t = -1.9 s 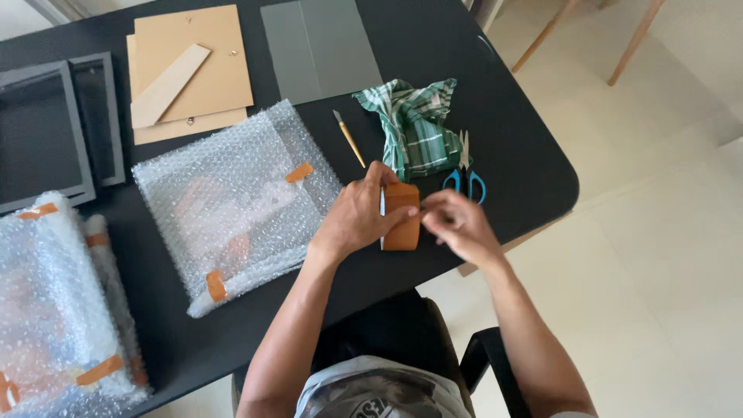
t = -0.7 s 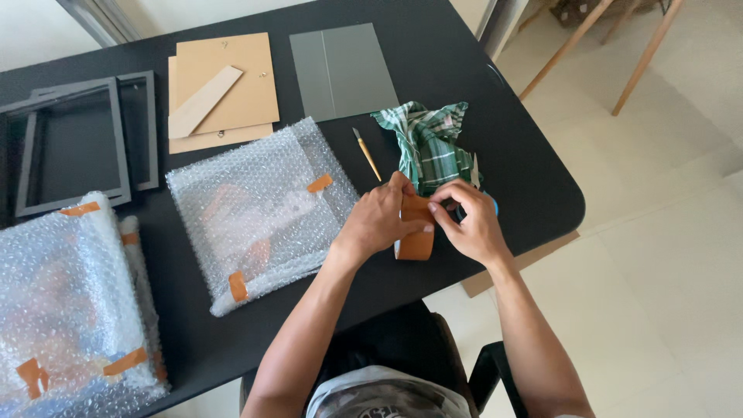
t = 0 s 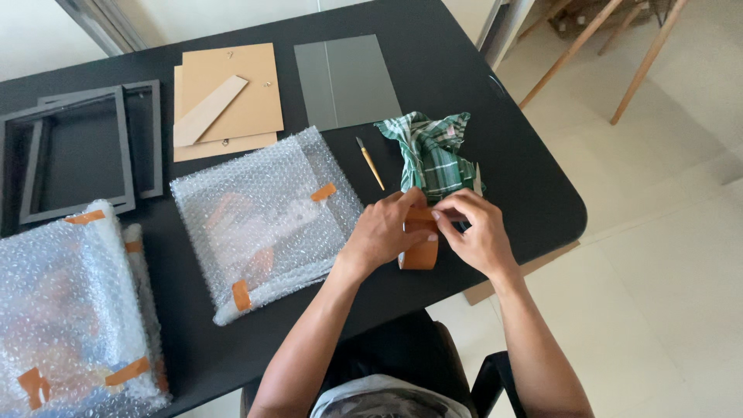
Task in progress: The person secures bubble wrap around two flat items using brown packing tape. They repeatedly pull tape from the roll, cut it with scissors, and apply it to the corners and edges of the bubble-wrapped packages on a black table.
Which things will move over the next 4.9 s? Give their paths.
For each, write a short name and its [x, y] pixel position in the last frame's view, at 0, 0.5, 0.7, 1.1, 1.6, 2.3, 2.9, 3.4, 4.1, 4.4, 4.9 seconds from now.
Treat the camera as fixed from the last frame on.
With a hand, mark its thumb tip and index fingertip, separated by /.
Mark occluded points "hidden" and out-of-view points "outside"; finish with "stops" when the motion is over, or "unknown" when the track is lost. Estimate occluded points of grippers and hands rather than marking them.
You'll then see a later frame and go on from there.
brown packing tape roll: [419, 238] [420, 236] [420, 236] [421, 237] [421, 239] [417, 240] [426, 251] stops
blue-handled scissors: [478, 194] [478, 194] [479, 201] [481, 207] [524, 175] [497, 223] [479, 235] [476, 230] [473, 230] [492, 220] [489, 217]
left hand: [428, 239]/[426, 206] [430, 239]/[422, 210] [432, 236]/[421, 206] [433, 233]/[421, 199] [423, 216]/[421, 209] [419, 207]/[422, 206] [429, 213]/[431, 209] [434, 212]/[435, 213] [432, 211]/[431, 207] [433, 207]/[431, 207] [426, 255]/[432, 212]
right hand: [433, 215]/[433, 213] [442, 207]/[440, 202] [470, 213]/[475, 203] [481, 226]/[495, 214] [506, 210]/[521, 179] [499, 251]/[493, 211] [473, 265]/[465, 223] [475, 258]/[466, 223] [477, 260]/[472, 225] [491, 247]/[491, 213] [484, 228]/[488, 213]

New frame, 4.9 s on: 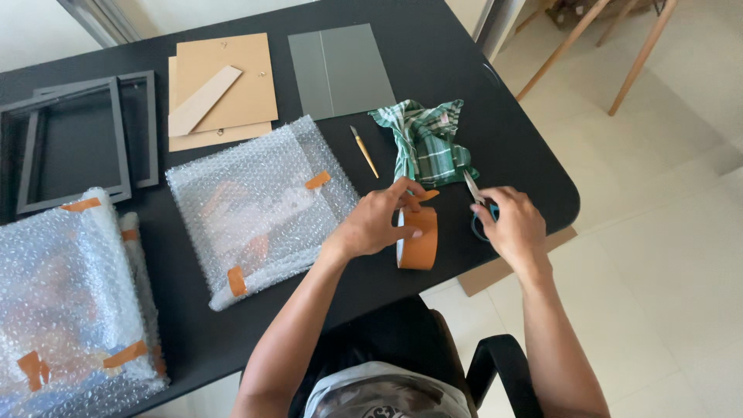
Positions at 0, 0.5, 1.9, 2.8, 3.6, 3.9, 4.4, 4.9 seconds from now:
brown packing tape roll: [417, 238] [419, 238] [422, 225] [421, 227] [431, 205] [443, 198] stops
short strip of brown tape: [427, 195] [431, 188] [431, 186] [433, 184] [361, 202] [333, 209] [367, 268] [363, 253]
left hand: [417, 239]/[422, 196] [425, 232]/[429, 191] [423, 203]/[421, 192] [428, 212]/[430, 183] [405, 223]/[396, 181] [344, 241]/[331, 209] [364, 308]/[363, 272] [336, 265]/[322, 237]
right hand: [476, 213]/[479, 198] [436, 215]/[438, 214] [419, 228]/[440, 189] [432, 209]/[436, 197] [424, 228]/[438, 185] [426, 221]/[425, 190] [363, 280]/[360, 265] [374, 252]/[375, 247]

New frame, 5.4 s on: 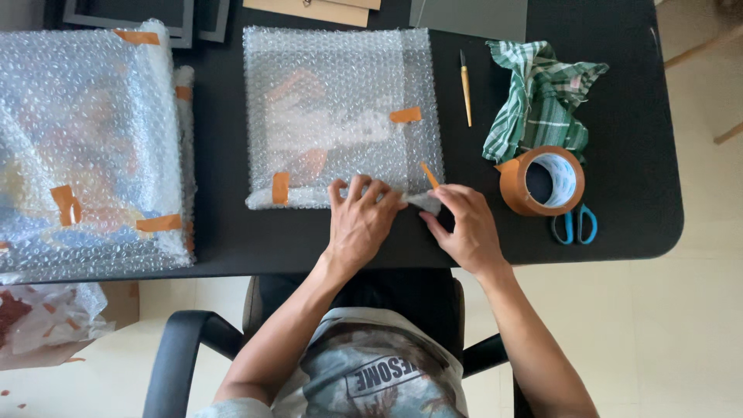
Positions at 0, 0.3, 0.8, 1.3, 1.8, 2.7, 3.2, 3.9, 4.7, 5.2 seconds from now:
bubble-wrapped flat item with pale pink picture: [342, 117] [345, 115] [342, 118] [342, 117] [341, 119] [341, 119] [340, 118] [351, 148] [354, 161] [359, 159]
short strip of brown tape: [430, 175] [424, 178] [437, 137] [429, 163] [427, 166] [424, 172] [425, 185] [449, 153] [451, 134] [397, 65]
left hand: [402, 203]/[396, 202] [403, 197]/[401, 191] [404, 191]/[411, 187] [414, 197]/[409, 188] [414, 196]/[410, 188] [414, 198]/[410, 187] [322, 177]/[297, 143] [315, 202]/[305, 208] [310, 131]/[299, 107] [303, 186]/[290, 174]
right hand: [425, 210]/[436, 186] [424, 208]/[427, 187] [430, 180]/[446, 144] [433, 162]/[441, 154] [424, 186]/[432, 170] [421, 184]/[438, 159] [421, 169]/[444, 135] [426, 164]/[442, 127] [392, 243]/[367, 221] [456, 165]/[444, 132]

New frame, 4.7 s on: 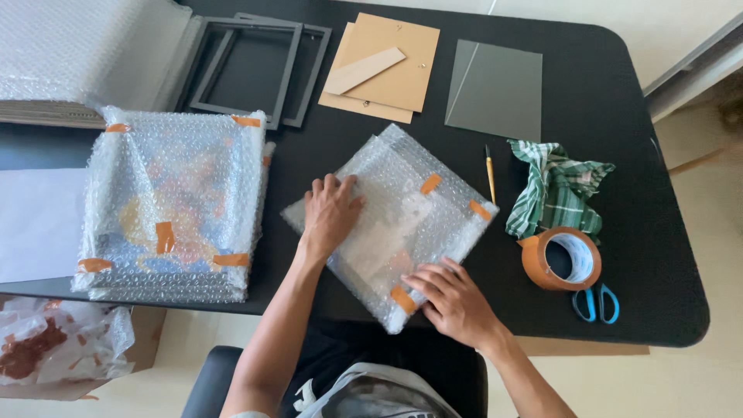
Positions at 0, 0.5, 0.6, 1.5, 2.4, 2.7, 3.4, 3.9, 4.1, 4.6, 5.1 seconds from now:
brown packing tape roll: [562, 259] [562, 259] [562, 259] [562, 259] [562, 259] [562, 259] [562, 259] [562, 259] [562, 259] [568, 258] [524, 265]
bubble-wrapped flat item with pale pink picture: [392, 226] [398, 225] [397, 229] [409, 219] [409, 217] [409, 214] [408, 216] [409, 197] [411, 194] [412, 206] [412, 206]
short strip of brown tape: [479, 210] [437, 154] [433, 156] [367, 141] [352, 162] [352, 161] [352, 158] [353, 141] stops
left hand: [360, 199]/[353, 179] [349, 242]/[339, 232] [349, 246]/[339, 238] [344, 217]/[317, 199] [357, 285]/[364, 273] [379, 283]/[385, 267] [332, 283]/[332, 267] [322, 263]/[330, 255] [328, 260]/[333, 254] [445, 290]/[445, 270] [520, 271]/[512, 251]
right hand: [422, 301]/[403, 278] [483, 238]/[473, 208] [496, 232]/[489, 205] [476, 258]/[479, 220] [437, 298]/[424, 265] [429, 287]/[421, 268] [485, 297]/[487, 259] [487, 271]/[478, 244] [488, 264]/[481, 247] [539, 277]/[556, 269] [521, 293]/[540, 292]

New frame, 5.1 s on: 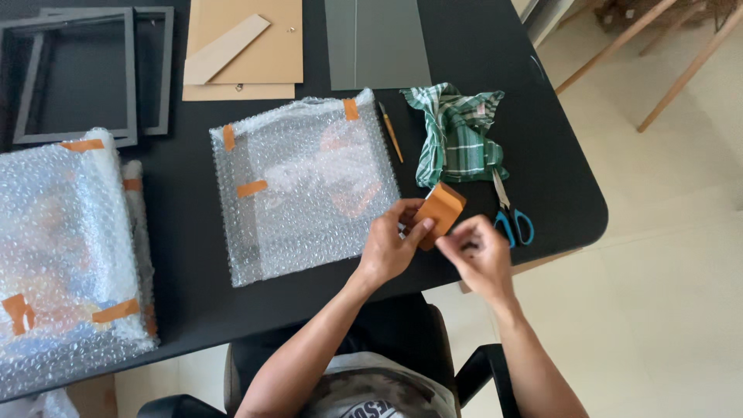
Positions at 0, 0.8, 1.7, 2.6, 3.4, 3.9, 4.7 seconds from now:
brown packing tape roll: [437, 215] [454, 205] [446, 197] [446, 197] [450, 205] stops
blue-handled scissors: [507, 211] [507, 211] [507, 211] [507, 211] [507, 214] [535, 204] [518, 191]
left hand: [432, 222]/[423, 205] [468, 215]/[468, 191] [463, 202]/[458, 170] [474, 174]/[462, 159] [471, 156]/[459, 162] [473, 162]/[457, 163] [473, 164]/[461, 163]
right hand: [439, 243]/[457, 236] [484, 212]/[483, 215] [490, 196]/[492, 196] [488, 163]/[490, 160] [503, 234]/[518, 220] [529, 228]/[537, 193] [503, 220]/[504, 182]

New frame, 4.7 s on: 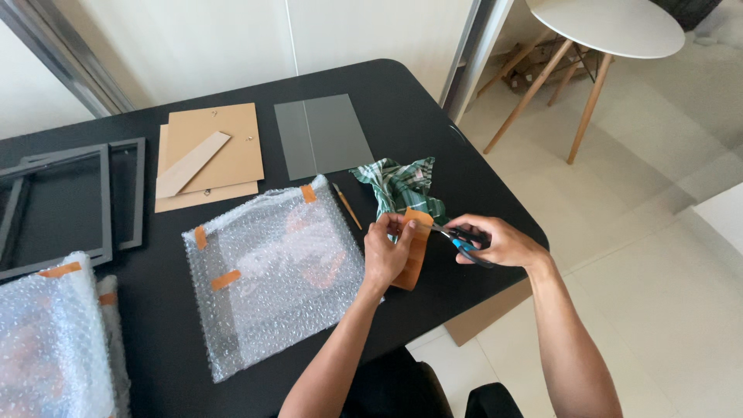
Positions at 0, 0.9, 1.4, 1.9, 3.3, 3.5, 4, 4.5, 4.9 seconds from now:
blue-handled scissors: [455, 237] [447, 232] [445, 232] [443, 231] [474, 254] stops
short strip of brown tape: hidden hidden hidden [420, 217] [414, 224] [449, 178] [437, 189] [441, 189] [442, 194]
right hand: [450, 263]/[444, 232] [451, 256]/[447, 228] [453, 254]/[448, 228] [448, 253]/[443, 224] [418, 222]/[413, 224] [449, 190]/[451, 185] [422, 235]/[438, 196] stops

